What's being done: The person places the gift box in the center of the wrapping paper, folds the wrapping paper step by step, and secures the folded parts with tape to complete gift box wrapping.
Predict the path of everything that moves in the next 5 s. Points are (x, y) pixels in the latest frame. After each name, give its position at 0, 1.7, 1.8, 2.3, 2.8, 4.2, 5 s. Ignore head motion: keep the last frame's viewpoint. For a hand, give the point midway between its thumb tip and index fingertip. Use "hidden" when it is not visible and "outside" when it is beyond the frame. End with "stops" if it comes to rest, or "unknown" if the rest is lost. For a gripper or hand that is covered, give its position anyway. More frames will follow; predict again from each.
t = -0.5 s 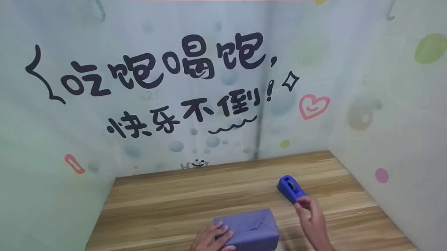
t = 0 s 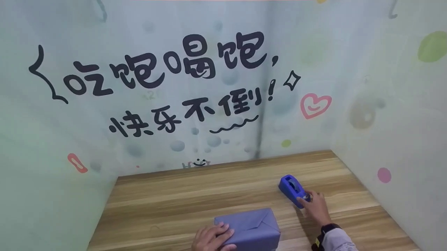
piece of clear tape: hidden (307, 197) (307, 198) (308, 198) (309, 198) (233, 216) (233, 219)
right hand: (302, 190) (310, 192) (310, 193) (309, 195) (310, 194) (234, 212) (234, 214)

